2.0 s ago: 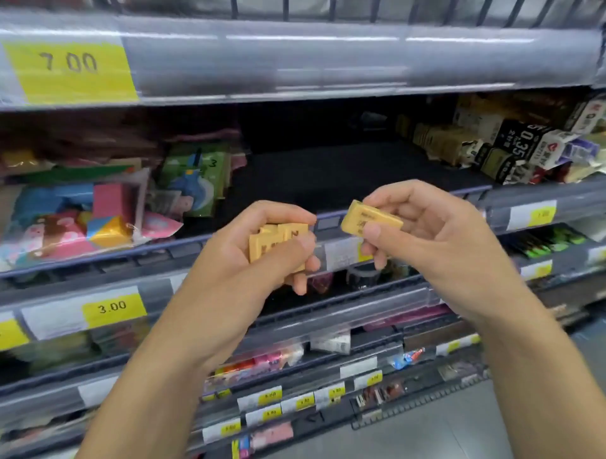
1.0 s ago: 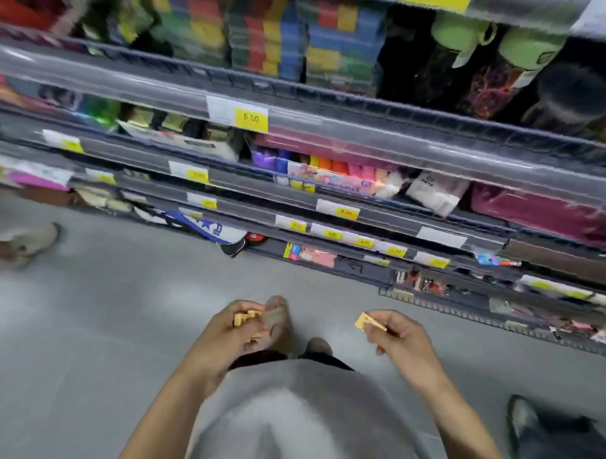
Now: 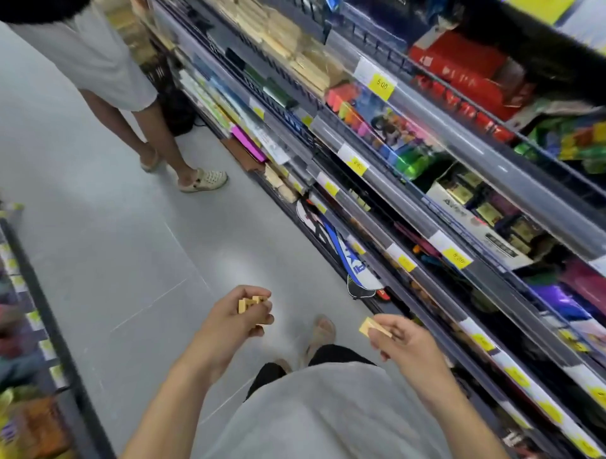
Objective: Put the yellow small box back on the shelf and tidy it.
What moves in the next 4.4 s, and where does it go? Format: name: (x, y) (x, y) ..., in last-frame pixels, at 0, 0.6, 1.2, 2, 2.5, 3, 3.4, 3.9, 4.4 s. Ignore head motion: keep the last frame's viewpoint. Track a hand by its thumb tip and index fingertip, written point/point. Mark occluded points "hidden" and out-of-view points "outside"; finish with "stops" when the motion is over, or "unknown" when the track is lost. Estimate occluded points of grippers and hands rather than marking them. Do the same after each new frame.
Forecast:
small yellow 2B eraser: (374, 328) (356, 161) outside outside outside outside outside outside outside
bunch of small yellow erasers: (251, 305) (260, 169) outside outside outside outside outside outside outside
left hand: (267, 305)/(269, 299) (276, 172)/(278, 166) outside outside outside outside outside outside outside
right hand: (369, 332)/(368, 325) (354, 157)/(353, 146) outside outside outside outside outside outside outside

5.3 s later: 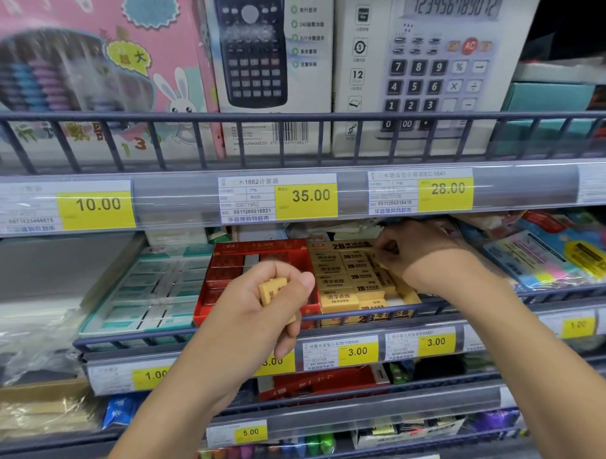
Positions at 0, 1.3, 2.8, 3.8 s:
bunch of small yellow erasers: (273, 290) (287, 299) (288, 280) hidden
small yellow 2B eraser: hidden (314, 282) (388, 270) hidden
left hand: (308, 279)/(307, 294) (330, 288)/(332, 295) (301, 283)/(312, 271) (344, 279)/(342, 274)
right hand: (380, 249)/(375, 253) (318, 312)/(306, 264) (399, 274)/(399, 269) (363, 306)/(348, 256)

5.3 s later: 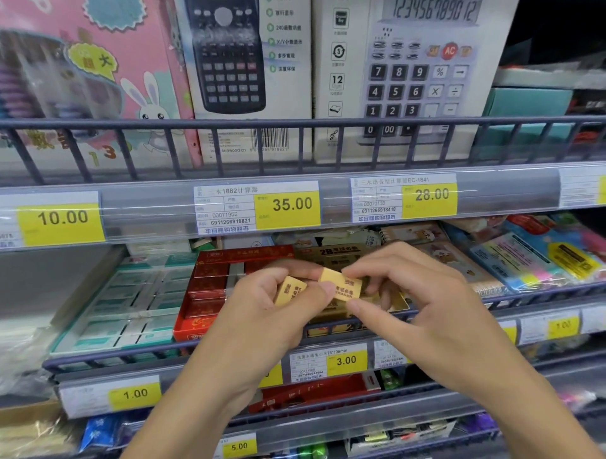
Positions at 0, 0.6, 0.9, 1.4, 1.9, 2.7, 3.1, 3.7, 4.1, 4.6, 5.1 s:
small yellow 2B eraser: (340, 284) (365, 302) (361, 306) stops
small yellow 2B eraser: (290, 292) (289, 282) (298, 281) (321, 280) (342, 282) (389, 301) hidden hidden hidden hidden hidden
left hand: (332, 290)/(333, 279) (299, 278)/(308, 266) (307, 285)/(306, 267) (329, 288)/(328, 264) (329, 282)/(329, 270) (348, 324)/(339, 311) (347, 323)/(339, 312) (344, 300)/(346, 271) (342, 306)/(348, 283) (348, 303)/(349, 286) (345, 300)/(340, 278)
right hand: (352, 305)/(340, 278) (374, 302)/(362, 296) (366, 300)/(361, 303) (369, 289)/(351, 266) (353, 299)/(343, 270) (376, 297)/(380, 308) (395, 290)/(371, 299) (382, 286)/(363, 260) (374, 288)/(354, 264) (372, 291)/(351, 279) (366, 285)/(347, 257)

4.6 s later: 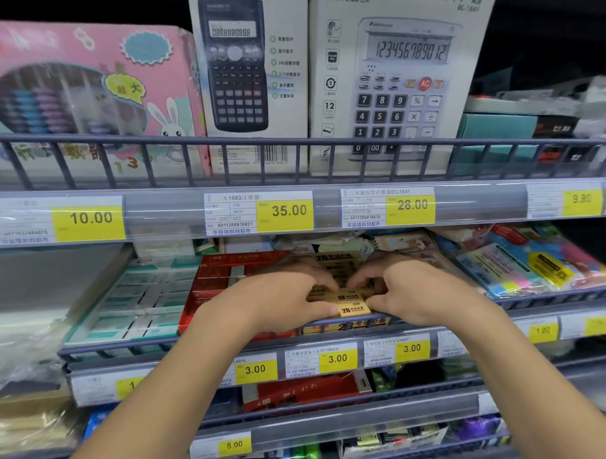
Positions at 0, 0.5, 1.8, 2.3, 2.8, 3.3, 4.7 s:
left hand: (340, 304)/(341, 289) (337, 302)/(334, 282) (289, 285)/(289, 257) (229, 288)/(239, 265) (225, 285)/(233, 261) (221, 284)/(229, 261) (135, 301)/(124, 310)
right hand: (363, 294)/(343, 282) (358, 289)/(341, 263) (328, 285)/(329, 264) (262, 280)/(264, 262) (255, 258)/(265, 256) (241, 282)/(262, 286) (217, 284)/(219, 268)

